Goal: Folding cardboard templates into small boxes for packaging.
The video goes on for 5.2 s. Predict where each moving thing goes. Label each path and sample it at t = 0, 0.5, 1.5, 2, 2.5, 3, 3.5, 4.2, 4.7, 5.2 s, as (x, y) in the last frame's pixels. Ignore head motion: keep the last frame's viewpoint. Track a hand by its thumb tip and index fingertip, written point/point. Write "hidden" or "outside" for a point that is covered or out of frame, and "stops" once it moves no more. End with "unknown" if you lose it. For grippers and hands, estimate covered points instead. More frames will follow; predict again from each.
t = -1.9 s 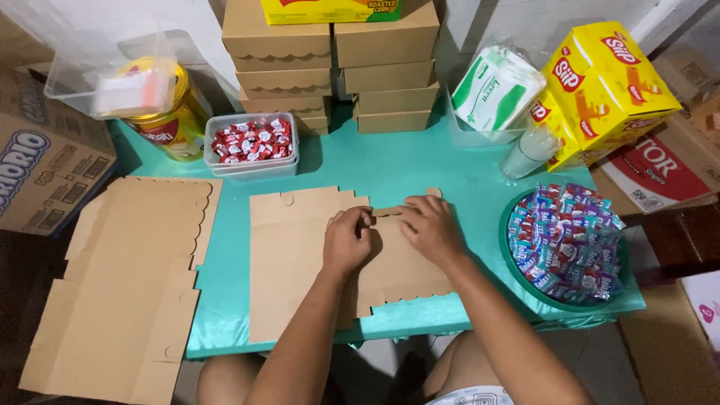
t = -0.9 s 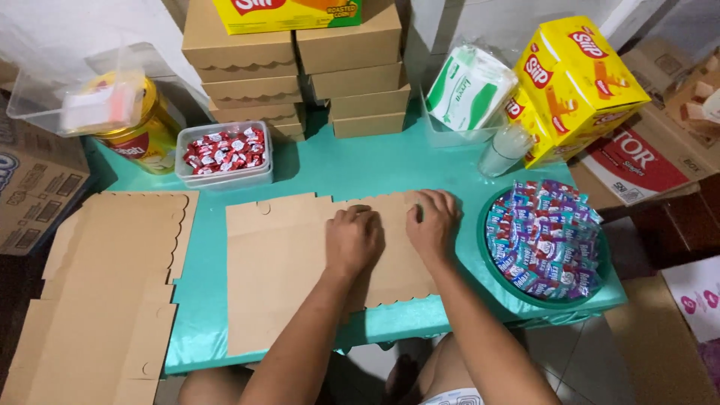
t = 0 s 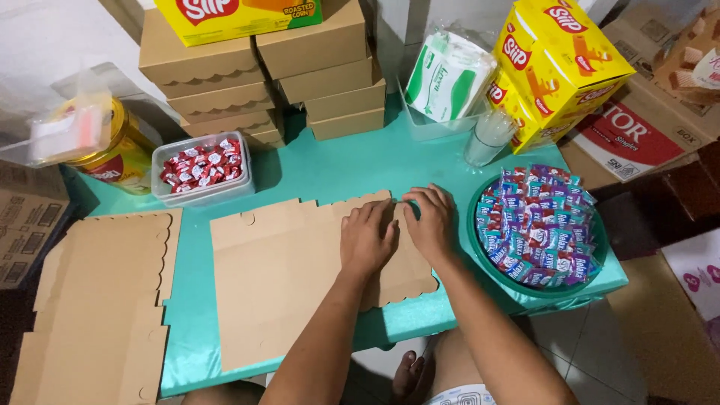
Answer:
left hand: (394, 224)/(390, 202) (394, 225)/(393, 210) (352, 278)/(357, 263) (268, 293)/(258, 277) (271, 290)/(261, 275) (234, 288)/(215, 280) (248, 305)/(255, 290) (273, 329)/(272, 299) (264, 241)/(265, 217) (289, 303)/(273, 280)
right hand: (406, 204)/(404, 199) (407, 215)/(401, 209) (403, 212)/(410, 202) (397, 217)/(395, 197) (289, 279)/(284, 261) (272, 279)/(272, 259) (279, 273)/(277, 259) (289, 262)/(285, 250) stops

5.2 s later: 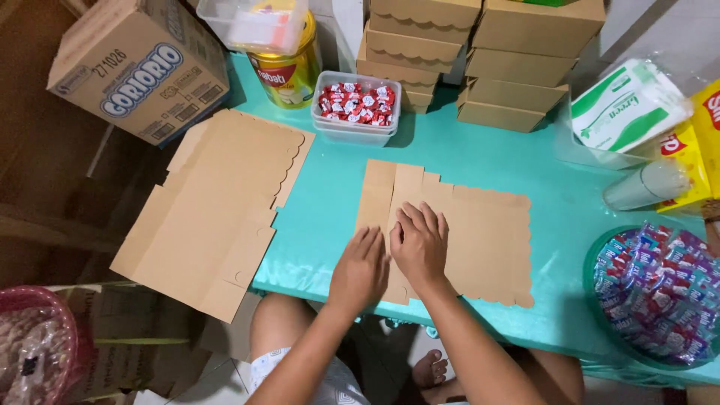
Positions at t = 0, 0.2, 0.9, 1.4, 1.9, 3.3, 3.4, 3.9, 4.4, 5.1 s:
brown cardboard box template: (428, 236) (428, 236) (419, 235) (418, 235) (411, 236) (418, 238) (427, 237) (414, 239) stops
left hand: (388, 256)/(381, 229) (385, 269)/(376, 239) (362, 255)/(366, 222) (482, 280)/(484, 260) (480, 281)/(484, 260) (453, 259)/(469, 250) (431, 256)/(441, 244) (377, 237)/(392, 224) (399, 259)/(404, 239) (406, 261)/(408, 248)
right hand: (400, 223)/(398, 210) (399, 225)/(399, 211) (531, 272)/(536, 264) (518, 267)/(521, 259) (504, 293)/(496, 278) (511, 255)/(514, 255) (525, 257)/(527, 257) (479, 248)/(464, 230) (435, 286)/(433, 279) (453, 215)/(451, 201)

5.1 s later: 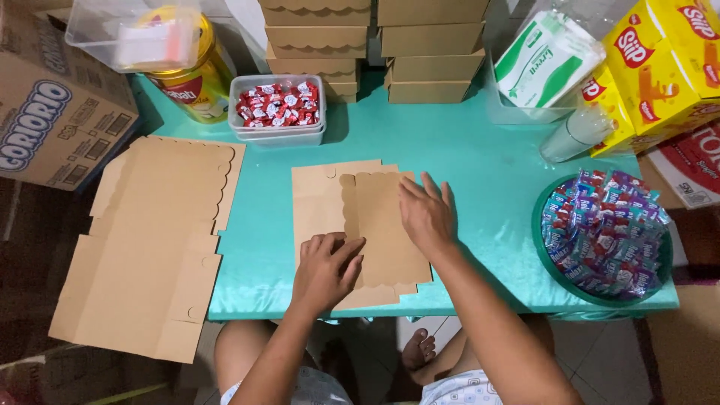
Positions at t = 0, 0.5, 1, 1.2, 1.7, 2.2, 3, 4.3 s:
brown cardboard box template: (364, 233) (362, 230) (364, 233) (385, 227) (354, 229) (341, 233) (345, 230) (407, 233)
left hand: (362, 256)/(363, 243) (357, 254)/(359, 238) (352, 246)/(359, 218) (331, 262)/(335, 243) (310, 258)/(324, 247) (307, 259)/(296, 237) (315, 255)/(307, 243) (387, 252)/(390, 227)
right hand: (403, 199)/(399, 185) (393, 257)/(397, 236) (409, 265)/(410, 232) (446, 237)/(441, 268) (369, 278)/(369, 247) (379, 296)/(378, 277) (371, 186)/(370, 171) (518, 265)/(486, 249)

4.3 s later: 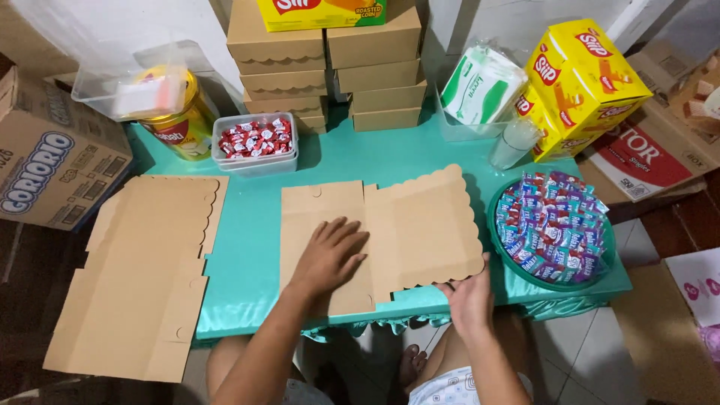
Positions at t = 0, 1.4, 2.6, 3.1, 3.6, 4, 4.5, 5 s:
brown cardboard box template: (380, 240) (385, 284) (407, 270) (401, 269) (396, 269) stops
left hand: (363, 258)/(364, 235) (317, 251)/(295, 234) (312, 256)/(294, 226) (300, 247)/(293, 249) (300, 241)/(305, 244) stops
right hand: (483, 260)/(456, 249) (367, 277)/(367, 240) (304, 240)/(310, 235) (319, 240)/(318, 237) (322, 238)/(318, 236) (321, 243)/(318, 241) stops

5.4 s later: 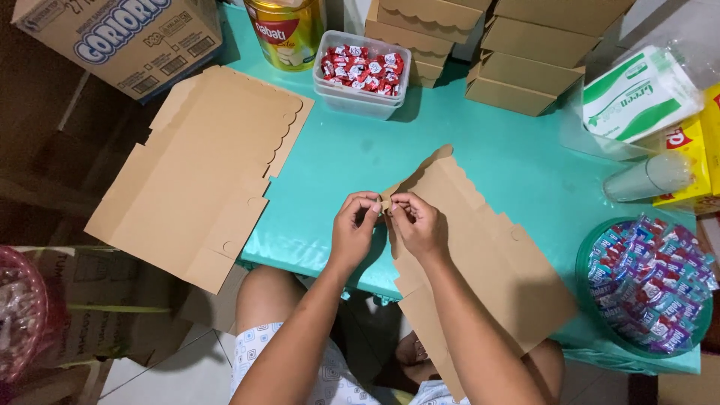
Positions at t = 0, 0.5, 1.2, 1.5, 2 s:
left hand: (379, 205)/(380, 212) (379, 203)/(382, 213) (381, 203)/(384, 210) (379, 202)/(384, 212) (379, 216)/(383, 196)

